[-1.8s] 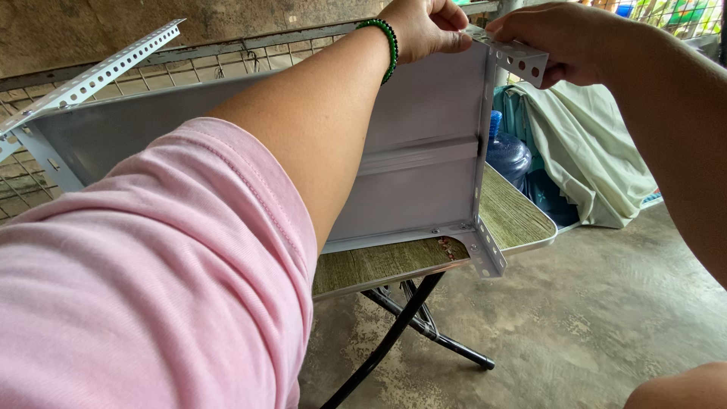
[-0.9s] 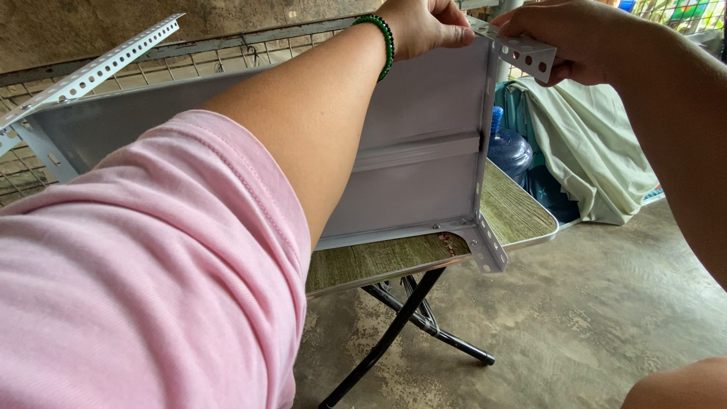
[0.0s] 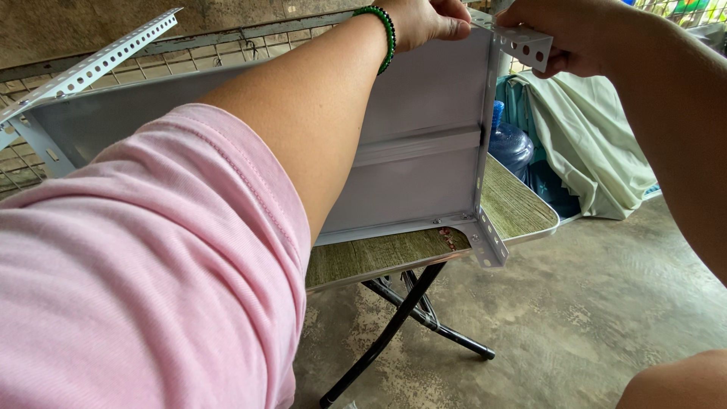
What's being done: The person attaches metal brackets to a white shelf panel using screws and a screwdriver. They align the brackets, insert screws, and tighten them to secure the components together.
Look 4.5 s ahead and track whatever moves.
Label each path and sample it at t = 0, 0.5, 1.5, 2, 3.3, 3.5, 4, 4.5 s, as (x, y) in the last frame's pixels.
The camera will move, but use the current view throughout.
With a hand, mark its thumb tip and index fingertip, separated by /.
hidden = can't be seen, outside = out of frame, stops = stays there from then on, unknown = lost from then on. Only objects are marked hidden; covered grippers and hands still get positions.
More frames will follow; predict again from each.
right hand: (496, 21)/(510, 42) (497, 25)/(514, 38) (554, 34)/(530, 37) outside/(508, 7) (492, 18)/(490, 18) (484, 21)/(490, 14) (489, 21)/(494, 8) (480, 20)/(482, 17)

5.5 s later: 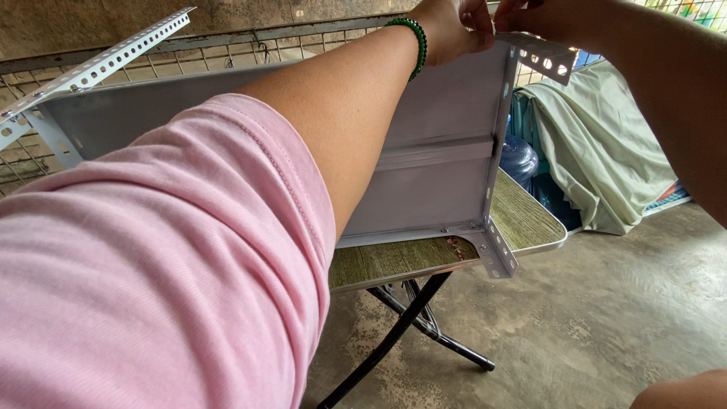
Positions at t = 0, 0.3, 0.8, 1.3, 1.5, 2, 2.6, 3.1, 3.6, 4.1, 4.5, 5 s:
white perforated metal angle bracket: (532, 48) (536, 43) (535, 37) (531, 41) (527, 40) (532, 43) (532, 43) (532, 43) (532, 43) (532, 43) (530, 30) (531, 28)
left hand: (490, 45)/(486, 39) (490, 50)/(489, 33) (491, 47)/(490, 39) (493, 42)/(489, 26) (489, 42)/(495, 17) (448, 56)/(478, 19) (291, 203)/(303, 181) (294, 268)/(295, 260) (428, 165)/(429, 165) (460, 39)/outside (456, 51)/(495, 26) (465, 64)/(502, 24)
right hand: (507, 24)/(504, 24) (510, 22)/(508, 19) (508, 28)/(510, 17) (527, 18)/(516, 22) (525, 13)/(509, 17) (566, 126)/(565, 126) (428, 227)/(423, 220) (399, 246)/(394, 241) (434, 182)/(433, 169) (468, 69)/(475, 71) (496, 43)/(501, 47) (500, 40)/(496, 49)

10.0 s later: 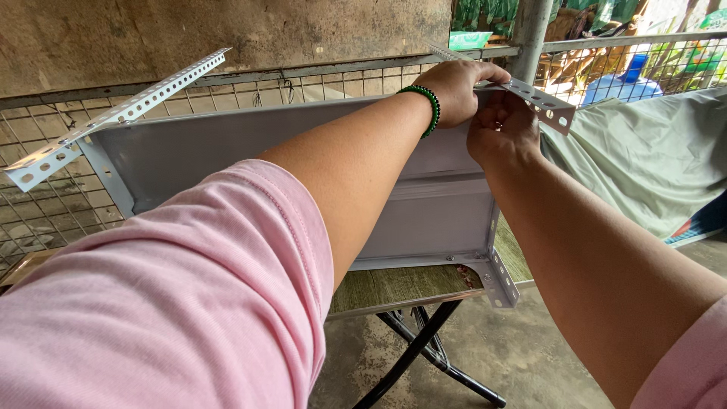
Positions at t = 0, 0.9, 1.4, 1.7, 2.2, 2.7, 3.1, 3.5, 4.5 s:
white perforated metal angle bracket: (526, 92) (527, 94) (524, 93) (523, 89) (515, 86) (515, 86) (515, 86) (510, 84) (498, 91)
small silver screw: (499, 127) (493, 130) (494, 132) (495, 129) (489, 129) (493, 141) (495, 151) hidden hidden
left hand: (460, 98)/(507, 78) (467, 107)/(508, 80) (463, 104)/(504, 80) (468, 104)/(504, 75) (464, 83)/(492, 58) (474, 113)/(487, 120) (486, 125)/(490, 129) (482, 93)/(489, 99) (479, 91)/(488, 90)
right hand: (505, 87)/(512, 95) (507, 90)/(509, 97) (504, 90)/(509, 98) (505, 87)/(509, 99) (494, 86)/(503, 97) (494, 110)/(493, 115) (506, 149)/(503, 163) (493, 69)/(495, 72) (485, 76)/(483, 80)

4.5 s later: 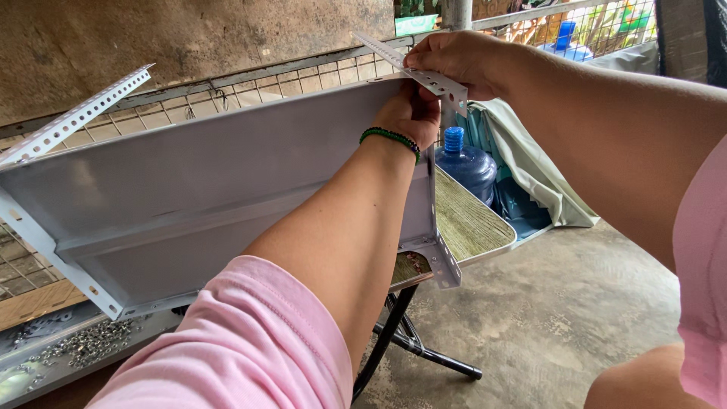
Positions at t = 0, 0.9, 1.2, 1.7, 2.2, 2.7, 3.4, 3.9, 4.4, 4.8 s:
left hand: (409, 75)/(417, 73) (407, 75)/(416, 73) (416, 66)/(422, 71) (404, 72)/(414, 71) (410, 72)/(420, 73) (416, 75)/(417, 82) (421, 77)/(426, 87) (427, 74)/(421, 85) (421, 69)/(414, 80) (421, 72)/(414, 82)
right hand: (406, 60)/(406, 64) (407, 57)/(410, 57) (410, 59)/(412, 60) (412, 57)/(412, 61) (411, 57)/(412, 60) (413, 59)/(413, 61) (416, 57)/(418, 53) stops

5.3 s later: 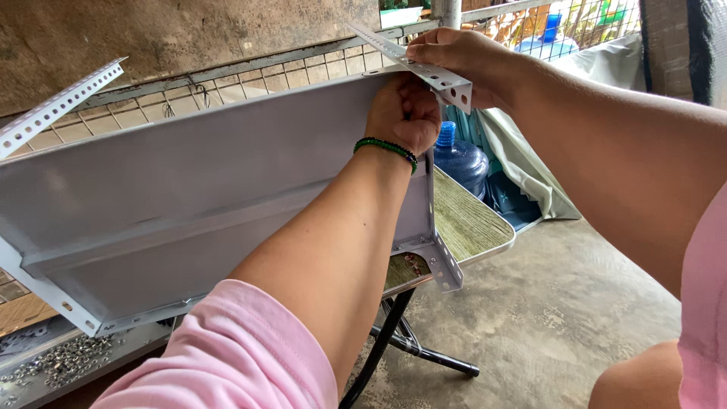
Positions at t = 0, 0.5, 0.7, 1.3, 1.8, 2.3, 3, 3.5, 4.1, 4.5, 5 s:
white perforated metal angle bracket: (420, 68) (422, 68) (427, 77) (425, 96) stops
small silver screw: hidden hidden hidden hidden hidden (358, 235) (364, 246) (382, 235) (379, 165) (377, 126) (374, 65)
left hand: (410, 74)/(402, 85) (411, 68)/(406, 83) (412, 72)/(414, 87) (257, 275)/(252, 284) (232, 274)/(228, 281) (351, 228)/(354, 245) (298, 250)/(295, 247) (292, 266)/(270, 244) (364, 80)/(363, 59) (366, 75)/(366, 74) (367, 73)/(368, 71)
right hand: (409, 54)/(407, 51) (406, 53)/(406, 51) (417, 56)/(411, 56) (443, 212)/(448, 218) (365, 269)/(368, 275) (362, 246)/(360, 234) (362, 253)/(367, 244) (381, 241)/(384, 233) (437, 28)/(438, 33) (384, 43)/(382, 40) (380, 66)/(382, 58)

